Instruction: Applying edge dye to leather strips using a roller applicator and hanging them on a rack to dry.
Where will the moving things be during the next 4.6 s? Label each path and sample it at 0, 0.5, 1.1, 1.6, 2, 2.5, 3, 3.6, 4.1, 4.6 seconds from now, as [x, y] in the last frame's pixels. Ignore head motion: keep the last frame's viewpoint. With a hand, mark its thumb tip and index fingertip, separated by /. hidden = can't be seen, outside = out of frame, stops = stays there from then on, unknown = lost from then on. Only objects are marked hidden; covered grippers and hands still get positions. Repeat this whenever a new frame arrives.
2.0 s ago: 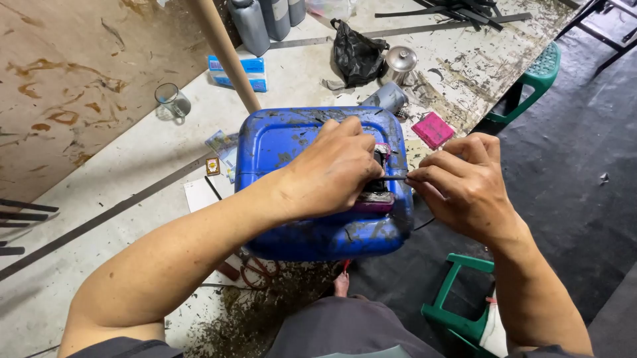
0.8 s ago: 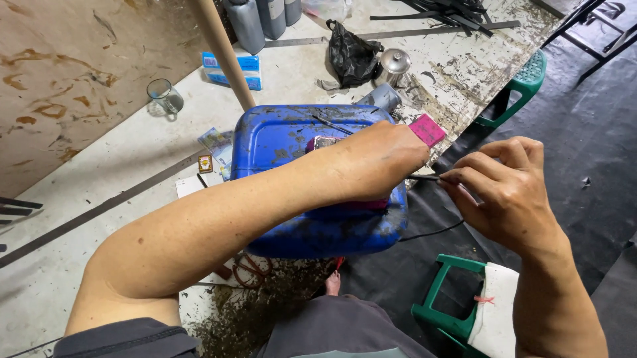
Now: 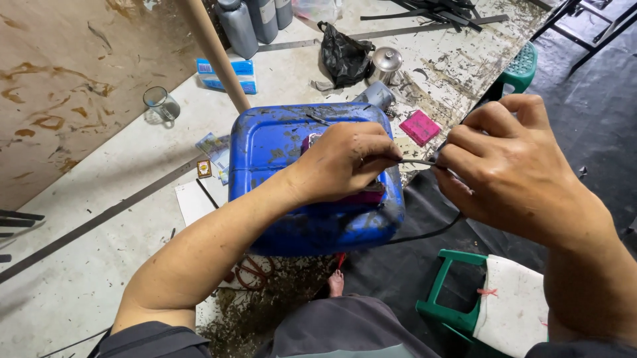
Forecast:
black leather strip: [424, 162] [418, 166] [422, 166] [412, 214] [374, 262] [368, 315] outside outside outside outside
left hand: [395, 162]/[400, 161] [392, 162]/[395, 160] [398, 163]/[403, 159] [390, 219]/[385, 217] [363, 265]/[355, 279] [363, 321]/[356, 342] outside outside outside outside
right hand: [433, 155]/[459, 164] [421, 154]/[450, 173] [428, 161]/[455, 174] [430, 231]/[439, 250] [394, 280]/[397, 292] [385, 327]/[393, 342] outside outside outside outside

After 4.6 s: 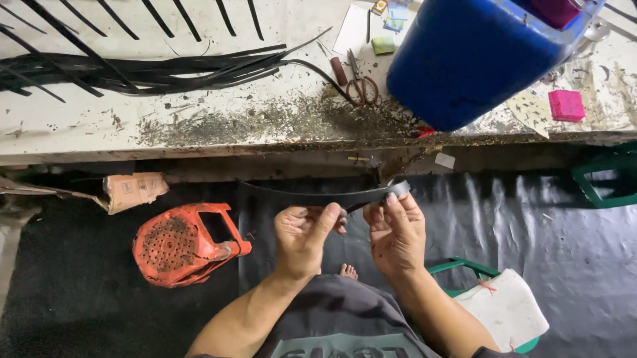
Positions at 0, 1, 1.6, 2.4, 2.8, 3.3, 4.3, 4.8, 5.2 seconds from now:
black leather strip: [363, 197] [414, 212] [418, 228] [420, 243] [418, 238] [424, 229] [429, 221] [434, 222] [438, 226]
left hand: [337, 205]/[339, 210] [379, 224]/[383, 232] [392, 239]/[392, 246] [413, 257]/[411, 257] [401, 251]/[403, 256] [379, 242]/[385, 249] [381, 234]/[386, 241] [388, 234]/[393, 240] [398, 238]/[404, 243]
right hand: [390, 194]/[389, 199] [442, 208]/[440, 214] [440, 225]/[436, 228] [448, 234]/[444, 232] [444, 232]/[440, 230] [449, 233]/[445, 229] [459, 224]/[454, 225] [453, 226]/[449, 229] [453, 231]/[448, 235]

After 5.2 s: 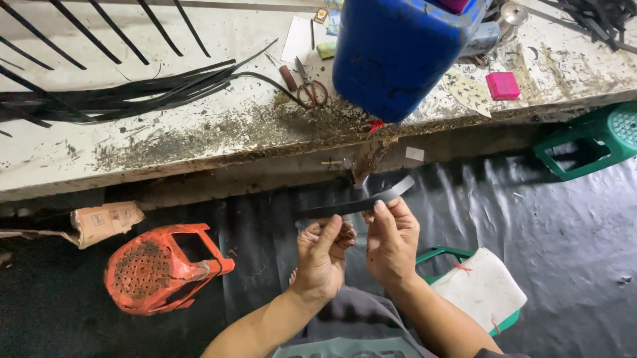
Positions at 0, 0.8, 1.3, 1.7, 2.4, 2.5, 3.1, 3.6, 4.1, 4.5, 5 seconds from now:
black leather strip: [368, 203] [394, 196] [420, 176] [437, 151] [429, 194] [446, 198] [534, 288] outside outside outside outside
left hand: [336, 220]/[343, 224] [344, 217]/[348, 222] [333, 219]/[336, 223] [330, 218]/[333, 221] [407, 234]/[407, 235] [458, 244]/[452, 236] [590, 337]/[582, 345] outside outside outside outside
right hand: [378, 204]/[375, 209] [391, 204]/[394, 214] [442, 172]/[440, 174] [459, 147]/[465, 147] [431, 186]/[438, 191] [435, 195]/[443, 205] [486, 285]/[490, 290] outside outside outside outside

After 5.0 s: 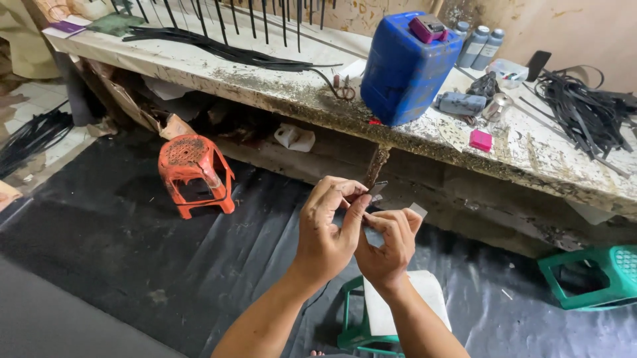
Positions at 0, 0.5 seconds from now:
black leather strip: [370, 194] [271, 220]
left hand: [366, 195]/[366, 194] [255, 214]/[258, 212]
right hand: [362, 210]/[365, 220] [278, 232]/[276, 239]

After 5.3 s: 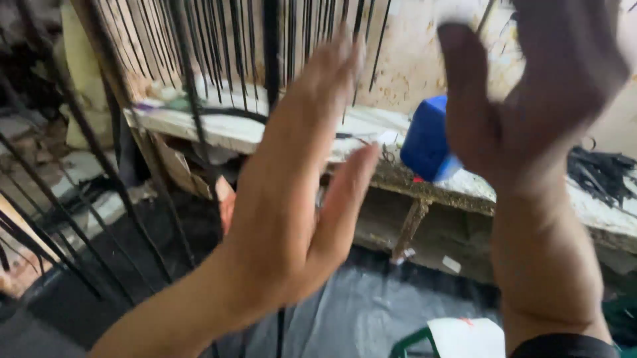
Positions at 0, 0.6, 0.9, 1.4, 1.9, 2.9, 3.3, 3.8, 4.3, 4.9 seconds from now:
left hand: [373, 142]/[350, 59] [543, 289]/[538, 265] [533, 271]/[529, 258] [537, 235]/[535, 229] [513, 215]/[512, 209] [471, 154]/[470, 157] [425, 134]/[424, 138] [399, 122]/[400, 124] [375, 125]/[375, 130] [334, 125]/[334, 127]
right hand: [457, 24]/outside [584, 276]/[587, 262] [557, 271]/[559, 261] [548, 238]/[551, 230] [542, 216]/[543, 210] [481, 152]/[480, 150] [432, 134]/[431, 131] [406, 122]/[406, 121] [381, 125]/[384, 130] [331, 144]/[331, 142]

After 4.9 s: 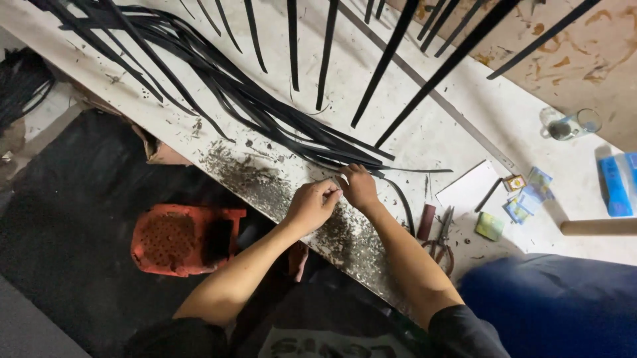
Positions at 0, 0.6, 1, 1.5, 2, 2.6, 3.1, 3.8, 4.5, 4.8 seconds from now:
black leather strip: hidden hidden hidden hidden [357, 167] [399, 209] [416, 222] [391, 192] [515, 257] [553, 275]
left hand: [340, 195]/[338, 196] [329, 188]/[327, 187] [332, 188]/[331, 188] [334, 184]/[333, 183] [354, 180]/[355, 171] [389, 213]/[395, 203] [407, 229]/[415, 218] [477, 248]/[490, 231] [516, 273]/[535, 265] [554, 290]/[566, 282]
right hand: [339, 180]/[341, 173] [335, 161]/[336, 155] [330, 160]/[329, 153] [336, 159]/[340, 155] [363, 173]/[362, 177] [421, 230]/[426, 226] [444, 248]/[456, 243] [495, 250]/[502, 239] [543, 289]/[546, 271] [572, 306]/[577, 283]

